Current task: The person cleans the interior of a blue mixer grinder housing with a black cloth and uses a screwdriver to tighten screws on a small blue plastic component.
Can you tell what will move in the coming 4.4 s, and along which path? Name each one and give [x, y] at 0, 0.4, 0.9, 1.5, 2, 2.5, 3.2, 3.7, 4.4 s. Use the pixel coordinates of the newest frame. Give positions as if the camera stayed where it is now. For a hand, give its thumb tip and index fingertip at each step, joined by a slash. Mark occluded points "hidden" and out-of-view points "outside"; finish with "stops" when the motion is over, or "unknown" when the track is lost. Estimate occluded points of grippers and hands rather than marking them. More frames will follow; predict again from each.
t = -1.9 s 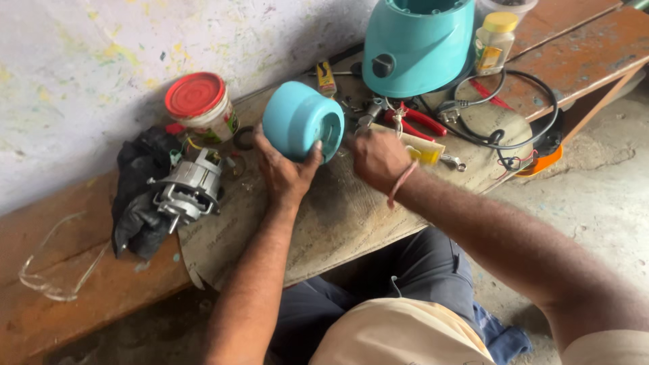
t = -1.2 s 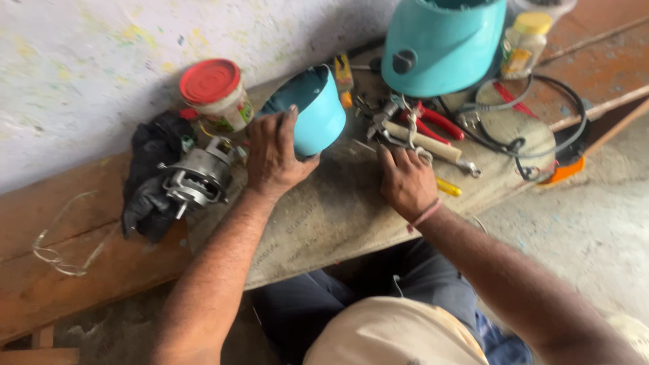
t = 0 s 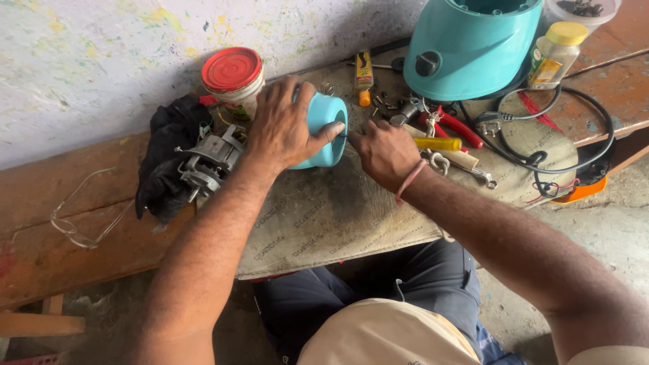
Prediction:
small blue plastic cup-shaped component: [317, 131] [314, 131] [315, 126] [314, 131] [316, 126] [314, 129] [299, 130] [323, 107] [324, 118]
yellow-handled screwdriver: [424, 143] [418, 120] [421, 117] [420, 117] [426, 121] [442, 169] stops
left hand: [339, 129]/[307, 94] [334, 125]/[309, 88] [331, 122]/[307, 89] [334, 122]/[313, 89] [332, 118]/[309, 87] [334, 116]/[313, 88] [315, 117]/[280, 76] [320, 150]/[334, 99] [338, 137]/[306, 87]
right hand: [362, 143]/[357, 138] [356, 136]/[349, 134] [360, 136]/[348, 138] [358, 140]/[351, 141] [361, 137]/[351, 133] [362, 145]/[353, 142] [387, 158]/[376, 140] [386, 163]/[380, 147] [384, 160]/[382, 153]

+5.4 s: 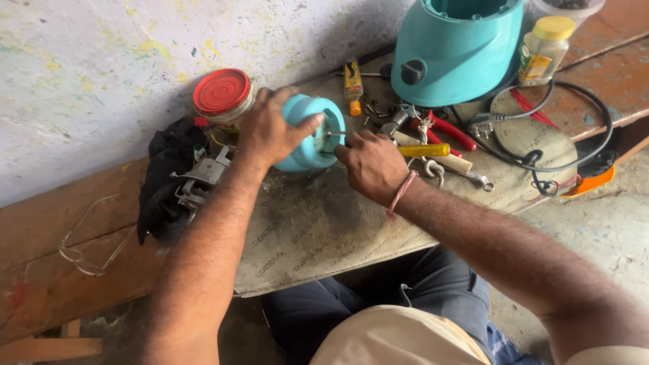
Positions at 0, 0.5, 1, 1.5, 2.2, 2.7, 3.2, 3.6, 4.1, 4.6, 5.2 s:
yellow-handled screwdriver: [410, 151] [401, 146] [430, 158] [413, 163] [416, 148] [416, 153] [408, 165] [408, 157] [402, 180] [399, 169] [402, 170]
left hand: [321, 121]/[292, 91] [320, 124]/[294, 94] [317, 125]/[290, 95] [325, 134]/[300, 95] [328, 137]/[304, 97] [327, 140]/[303, 99] [327, 136]/[303, 97] [326, 135]/[301, 95] [324, 129]/[297, 90] [307, 140]/[265, 109] [311, 145]/[269, 111]
right hand: [354, 164]/[347, 159] [344, 154]/[341, 149] [375, 160]/[375, 158] [351, 162]/[337, 159] [353, 159]/[344, 155] [350, 157]/[340, 153] [349, 161]/[341, 151] [345, 161]/[339, 151] [342, 176]/[333, 166] [337, 172]/[331, 163] [342, 166]/[337, 156]

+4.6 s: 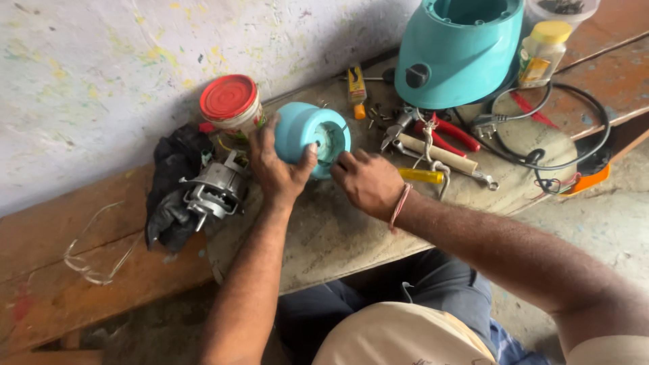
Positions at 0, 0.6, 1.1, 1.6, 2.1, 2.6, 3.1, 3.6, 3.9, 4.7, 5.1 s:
small blue plastic cup-shaped component: [311, 139] [314, 145] [315, 143] [320, 139] [324, 141] [324, 142] [327, 142] [327, 145] [330, 141] [298, 133] [304, 142]
yellow-handled screwdriver: [409, 174] [412, 175] [410, 180] [416, 168] [425, 162] [430, 164] [430, 171] [430, 176] [426, 185] stops
left hand: [320, 147]/[278, 118] [325, 152]/[283, 120] [327, 150]/[285, 117] [337, 150]/[297, 112] [341, 152]/[303, 112] [341, 153]/[307, 110] [344, 152]/[310, 107] [344, 152]/[309, 110] [341, 152]/[309, 109] [308, 153]/[247, 119] [311, 166]/[258, 135]
right hand: [348, 178]/[342, 169] [353, 172]/[347, 163] [352, 176]/[345, 166] [352, 170]/[354, 167] [363, 160]/[366, 161] [369, 165]/[371, 165] [370, 173]/[368, 165] [367, 170]/[368, 165] [366, 173]/[364, 163] [378, 181]/[370, 168] [372, 173]/[363, 165]

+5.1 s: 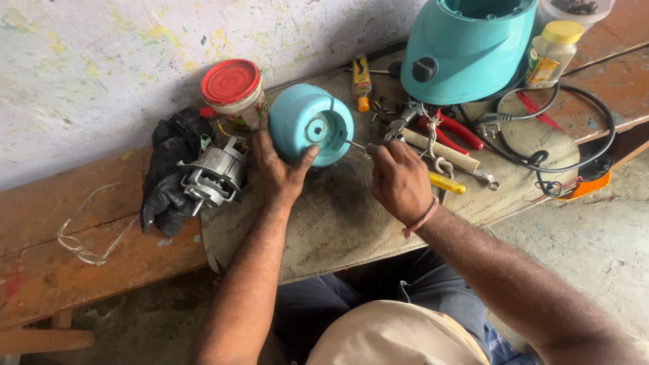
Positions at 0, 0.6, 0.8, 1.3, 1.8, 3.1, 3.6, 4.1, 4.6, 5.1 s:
small blue plastic cup-shaped component: [310, 125] [315, 126] [314, 126] [320, 126] [321, 130] [323, 127] [322, 124] [325, 124] [324, 121] [321, 120]
yellow-handled screwdriver: [435, 179] [413, 175] [411, 173] [425, 151] [427, 165] [431, 161] [367, 138] [366, 136] [362, 130] [385, 121]
left hand: [317, 151]/[263, 115] [330, 156]/[270, 118] [332, 155]/[271, 119] [340, 164]/[276, 123] [343, 165]/[281, 122] [350, 151]/[287, 118] [352, 148]/[282, 118] [350, 149]/[288, 116] [353, 146]/[285, 117] [344, 145]/[276, 117]
right hand: [379, 161]/[370, 152] [354, 171]/[346, 157] [356, 165]/[349, 156] [365, 144]/[362, 137] [366, 155]/[363, 151] [371, 155]/[370, 147] [375, 151]/[378, 142] [380, 147]/[375, 135] [368, 150]/[372, 141] [394, 133]/[388, 127]

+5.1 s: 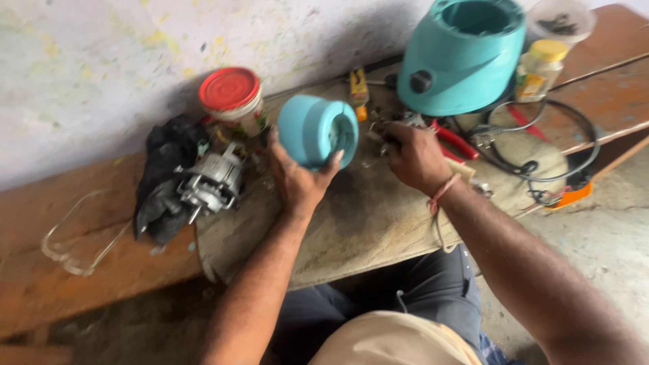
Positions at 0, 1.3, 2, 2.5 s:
yellow-handled screwdriver: [379, 133] [447, 143] [426, 151] [459, 179]
left hand: [340, 157]/[273, 130] [331, 161]/[270, 130] [339, 166]/[279, 128] [322, 154]/[264, 126]
right hand: [389, 145]/[383, 139] [372, 142]/[369, 136] [364, 157]/[355, 158] [392, 164]/[387, 158]

